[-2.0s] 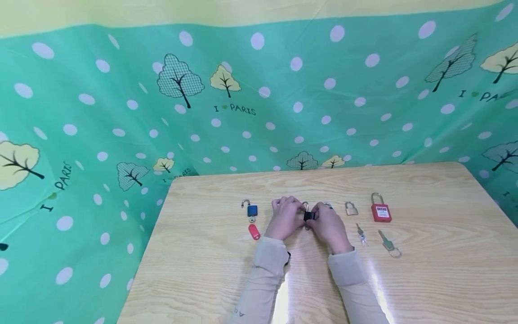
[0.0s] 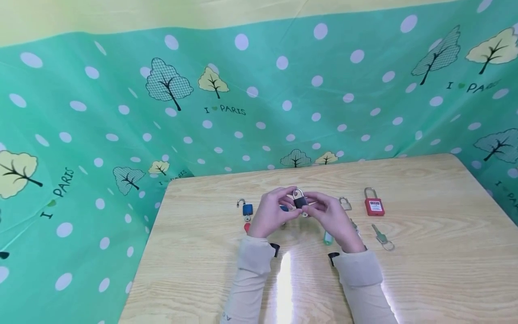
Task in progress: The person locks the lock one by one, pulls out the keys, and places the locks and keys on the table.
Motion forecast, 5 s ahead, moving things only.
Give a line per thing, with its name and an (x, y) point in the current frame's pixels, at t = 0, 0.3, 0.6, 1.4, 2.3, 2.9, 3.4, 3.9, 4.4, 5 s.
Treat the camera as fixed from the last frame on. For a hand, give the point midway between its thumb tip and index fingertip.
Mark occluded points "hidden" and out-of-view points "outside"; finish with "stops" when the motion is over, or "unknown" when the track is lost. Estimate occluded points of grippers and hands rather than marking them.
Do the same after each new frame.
black padlock: (300, 201) (299, 202) (299, 203) (303, 201) (304, 199) (305, 197) (307, 197) (306, 196) (311, 199) (301, 199)
left hand: (298, 200) (297, 200) (299, 203) (304, 200) (304, 196) (303, 193) (307, 191) (306, 194) (310, 196) (303, 200)
right hand: (301, 202) (299, 201) (299, 200) (303, 198) (302, 194) (302, 191) (303, 191) (304, 189) (306, 190) (297, 198)

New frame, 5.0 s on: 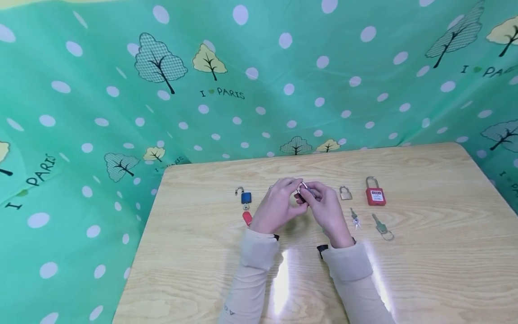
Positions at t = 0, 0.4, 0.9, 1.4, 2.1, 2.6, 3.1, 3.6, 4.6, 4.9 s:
black padlock: (303, 191) (304, 191) (309, 189) (293, 187) (285, 184) (298, 197) (302, 200) (302, 199) hidden hidden
small silver key: hidden hidden hidden (301, 197) (306, 198) (312, 210) (311, 219) (310, 219) hidden hidden
larger blue padlock: (273, 199) (273, 199) (273, 199) (273, 199) (273, 199) (273, 199) (273, 199) (273, 199) (273, 199) (270, 213)
left hand: (304, 192) (306, 195) (310, 193) (293, 186) (283, 182) (298, 194) (300, 197) (301, 197) (274, 198) (273, 197)
right hand: (298, 189) (300, 190) (303, 185) (297, 198) (306, 202) (314, 211) (313, 218) (310, 222) (288, 205) (283, 201)

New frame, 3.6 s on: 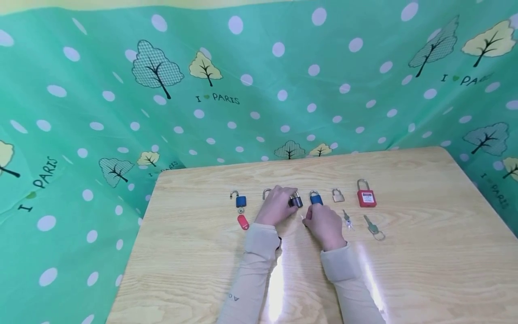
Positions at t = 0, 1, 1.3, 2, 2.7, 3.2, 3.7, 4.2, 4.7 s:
larger blue padlock: (267, 193) (267, 193) (266, 209) (264, 205) (260, 204) (257, 203) (259, 210) stops
left hand: (295, 199) (268, 200) (268, 200) (272, 200) (272, 200) (265, 195) (275, 195) (275, 197) (276, 202)
right hand: (304, 224) (283, 207) (277, 204) (274, 205) (274, 207) (279, 199) (276, 186) (278, 189) (280, 191)

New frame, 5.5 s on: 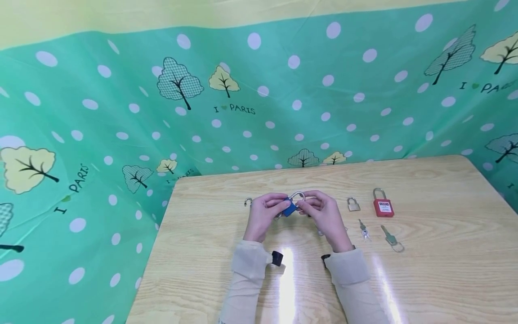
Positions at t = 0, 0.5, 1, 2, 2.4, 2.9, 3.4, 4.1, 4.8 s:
larger blue padlock: (290, 208) (289, 206) (288, 203) (289, 202) (293, 204) (293, 204) (284, 198) (272, 189) (281, 197)
left hand: (287, 199) (287, 198) (290, 205) (292, 203) (296, 205) (297, 205) (288, 198) (276, 188) (283, 197)
right hand: (297, 199) (298, 197) (298, 193) (300, 192) (303, 193) (297, 194) (296, 200) (284, 216) (287, 220)

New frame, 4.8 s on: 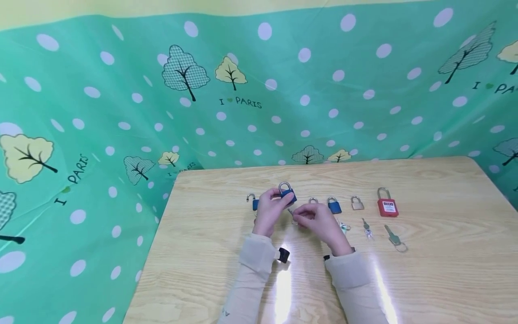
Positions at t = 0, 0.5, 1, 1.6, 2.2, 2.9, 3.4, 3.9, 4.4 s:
larger blue padlock: (288, 195) (292, 207) (293, 212) (294, 212) (290, 212) stops
silver key with ring: (292, 214) (295, 227) (298, 232) (300, 233) (299, 233) (299, 233) (299, 233) (299, 233) hidden
left hand: (288, 194) (289, 206) (290, 211) (288, 209) (255, 202) (251, 207) (251, 207) (250, 199) (257, 204)
right hand: (291, 218) (292, 229) (294, 231) (298, 232) (273, 219) (250, 217) (249, 220) (255, 207) (261, 207)

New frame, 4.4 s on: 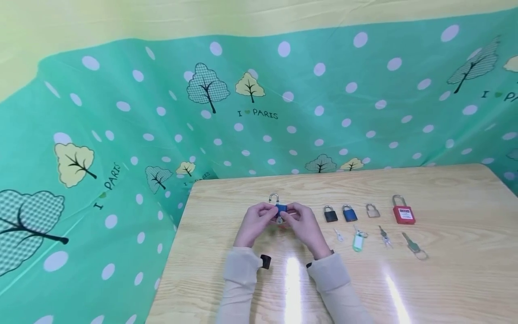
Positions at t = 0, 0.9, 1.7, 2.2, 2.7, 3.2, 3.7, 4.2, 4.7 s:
small blue padlock: (281, 208) (278, 215) (282, 215) (288, 212) (292, 209) (282, 206) (285, 207) (277, 203) (271, 202)
key with red tag: (279, 221) (280, 236) hidden hidden hidden (302, 223) (300, 230) (300, 229) (291, 223)
left hand: (274, 211) (276, 204) (273, 208) (281, 209) (286, 205) (274, 199) (281, 202) (272, 200) (265, 198)
right hand: (279, 214) (276, 218) (278, 213) (285, 209) (288, 205) (289, 210) (286, 219) stops

